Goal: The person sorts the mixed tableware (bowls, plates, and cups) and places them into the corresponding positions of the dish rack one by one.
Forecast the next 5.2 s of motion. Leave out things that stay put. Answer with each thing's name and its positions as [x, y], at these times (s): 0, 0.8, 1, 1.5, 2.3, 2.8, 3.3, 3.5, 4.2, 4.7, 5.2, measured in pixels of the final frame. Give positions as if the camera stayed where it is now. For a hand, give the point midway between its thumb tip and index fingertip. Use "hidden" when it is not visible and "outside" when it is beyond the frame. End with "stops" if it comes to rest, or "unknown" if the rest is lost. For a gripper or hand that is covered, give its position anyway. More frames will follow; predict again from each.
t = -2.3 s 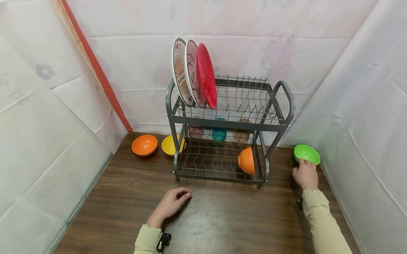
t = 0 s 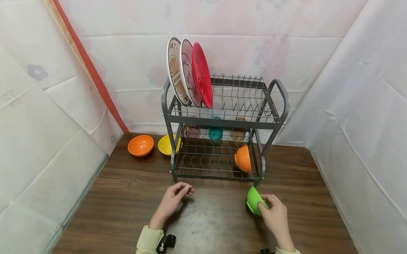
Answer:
green plastic bowl: [256, 202] [222, 214] [218, 220] [215, 221] [215, 214] [218, 208] [217, 195] [218, 188] [221, 168] [225, 157] [229, 156]
left hand: [185, 189] [195, 194] [199, 196] [205, 206] [203, 206] [207, 202] [206, 192] [208, 187] [219, 173] [225, 167] [229, 170]
right hand: [255, 201] [222, 219] [218, 224] [216, 222] [220, 213] [224, 206] [234, 201] [234, 202] [227, 209] [225, 211] [224, 214]

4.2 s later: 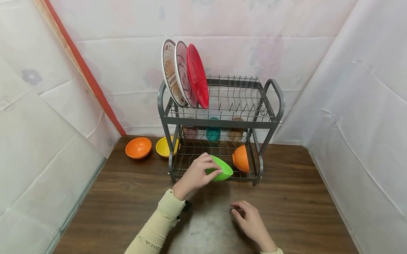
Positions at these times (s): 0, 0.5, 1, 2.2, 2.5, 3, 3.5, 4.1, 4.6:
green plastic bowl: [219, 169] [222, 157] [226, 156] [230, 155] stops
left hand: [217, 173] [222, 167] [227, 170] [236, 174] [237, 178] [224, 181] [195, 180] [157, 176] [144, 162]
right hand: [226, 209] [224, 211] [223, 214] [223, 215] [224, 214] [227, 210] [237, 203] [240, 195] [228, 199]

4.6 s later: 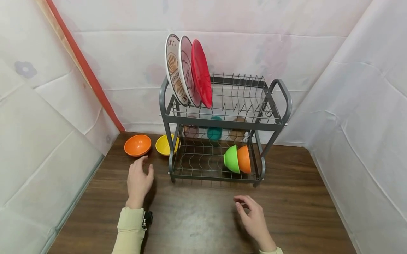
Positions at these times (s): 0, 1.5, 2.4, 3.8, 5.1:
yellow plastic bowl: [166, 145] [167, 145] [164, 152] [148, 190] [205, 209]
left hand: [143, 161] [153, 153] [160, 163] [155, 197] [201, 218]
right hand: [229, 201] [220, 212] [220, 214] [220, 203] [206, 218]

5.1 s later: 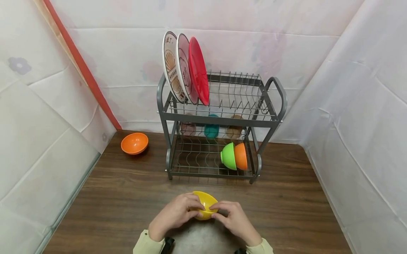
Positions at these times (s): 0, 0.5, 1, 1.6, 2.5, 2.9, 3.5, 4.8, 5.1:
yellow plastic bowl: [203, 205] [208, 201] [210, 186] [215, 161] [219, 156] stops
orange plastic bowl: [134, 143] [134, 143] [134, 143] [134, 143] [134, 143] [134, 143] [134, 143] [134, 147] [133, 152]
left hand: [199, 215] [203, 204] [192, 186] [195, 196] [188, 198] [175, 189] [149, 170] [133, 158] [133, 161]
right hand: [204, 214] [211, 209] [216, 197] [215, 174] [219, 164] [220, 169] [225, 190] [227, 209] [229, 208]

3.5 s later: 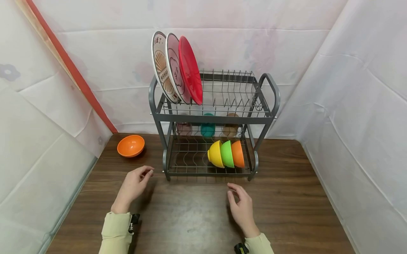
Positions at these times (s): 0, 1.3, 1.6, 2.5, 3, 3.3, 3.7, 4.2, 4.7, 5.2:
orange plastic bowl: [130, 146] [130, 150] [129, 155] [139, 183] [157, 203] [179, 208] [196, 208] [202, 212] [204, 207] [204, 183]
left hand: [146, 172] [129, 161] [129, 164] [139, 190] [154, 209] [172, 215] [186, 218] [191, 216] [193, 198] [185, 192]
right hand: [223, 188] [226, 208] [227, 206] [227, 204] [220, 202] [208, 209] [205, 213] [206, 219] [209, 212] [209, 197]

